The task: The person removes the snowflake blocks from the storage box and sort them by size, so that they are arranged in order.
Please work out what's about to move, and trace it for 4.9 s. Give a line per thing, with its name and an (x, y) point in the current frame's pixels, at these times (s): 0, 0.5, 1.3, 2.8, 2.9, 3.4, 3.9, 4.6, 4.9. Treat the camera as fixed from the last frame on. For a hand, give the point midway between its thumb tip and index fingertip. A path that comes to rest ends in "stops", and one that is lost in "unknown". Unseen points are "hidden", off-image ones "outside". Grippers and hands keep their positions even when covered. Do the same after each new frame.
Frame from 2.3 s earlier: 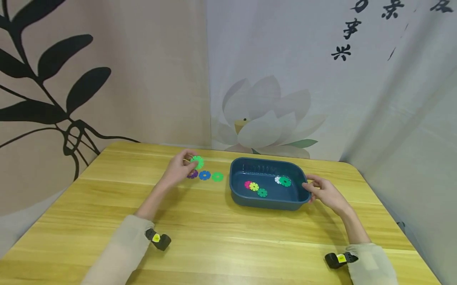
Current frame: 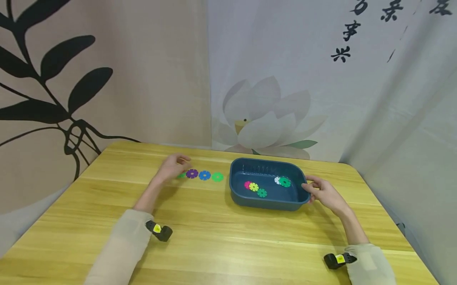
large dark green snowflake block: (285, 182) (285, 182) (285, 182) (287, 183) (285, 185) (282, 191) (280, 189) (289, 178) (285, 176)
left hand: (186, 163) (213, 162) (255, 171) (281, 185) (281, 186) (277, 190) (276, 186) (285, 175) (282, 172)

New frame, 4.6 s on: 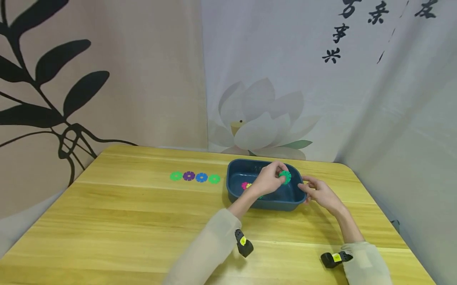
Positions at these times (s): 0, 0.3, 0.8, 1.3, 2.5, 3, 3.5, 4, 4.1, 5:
large dark green snowflake block: (285, 177) (281, 175) (255, 169) (227, 166) (166, 170) (161, 173) stops
left hand: (282, 174) (278, 172) (254, 166) (226, 162) (163, 166) (158, 170) (160, 171) (159, 171) (159, 169) (197, 164)

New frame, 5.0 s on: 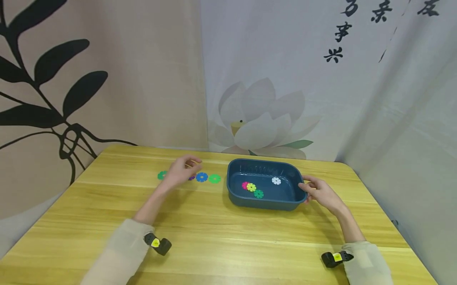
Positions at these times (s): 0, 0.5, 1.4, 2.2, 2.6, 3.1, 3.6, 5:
yellow snowflake block: (251, 187) (251, 187) (251, 187) (255, 188) (256, 190) (260, 187) (262, 176) (204, 167)
left hand: (197, 165) (226, 167) (253, 176) (250, 184) (250, 188) (255, 186) (257, 174) (200, 165)

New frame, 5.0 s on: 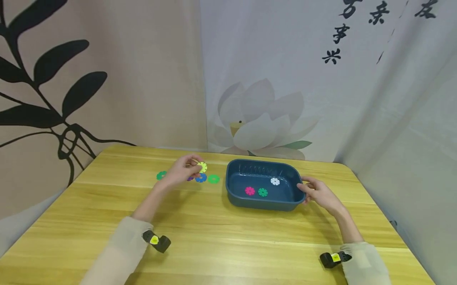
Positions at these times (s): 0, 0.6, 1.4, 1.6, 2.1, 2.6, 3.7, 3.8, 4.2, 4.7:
yellow snowflake block: (202, 167) (170, 168) (151, 174) stops
left hand: (198, 166) (166, 165) (146, 172) (146, 173) (147, 173) (149, 167) (202, 165) (206, 166) (225, 171) (245, 177)

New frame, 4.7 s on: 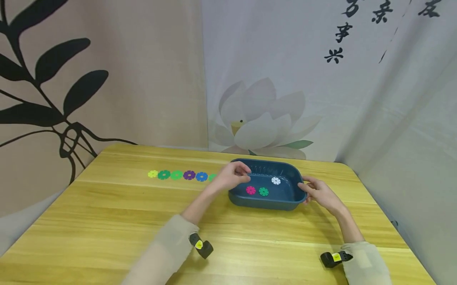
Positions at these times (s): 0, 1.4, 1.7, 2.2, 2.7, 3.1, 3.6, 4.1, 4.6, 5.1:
pink snowflake block: (251, 190) (255, 192) (258, 186) (259, 184) (245, 174) (225, 166) (203, 163) (181, 164) (155, 166) (142, 172)
left hand: (245, 176) (252, 191) (254, 185) (255, 182) (243, 172) (223, 165) (200, 162) (178, 162) (152, 163) (138, 169)

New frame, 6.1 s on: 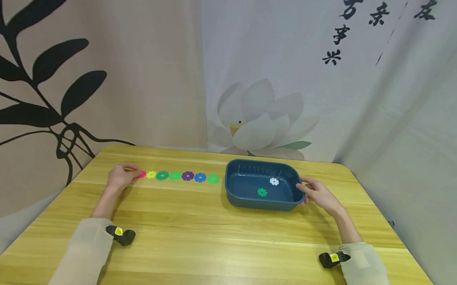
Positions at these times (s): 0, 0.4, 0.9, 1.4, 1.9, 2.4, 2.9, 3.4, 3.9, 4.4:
left hand: (136, 171) (141, 164) (162, 160) (187, 160) (218, 166) (241, 174) (256, 178) (263, 182) (260, 191) (258, 189)

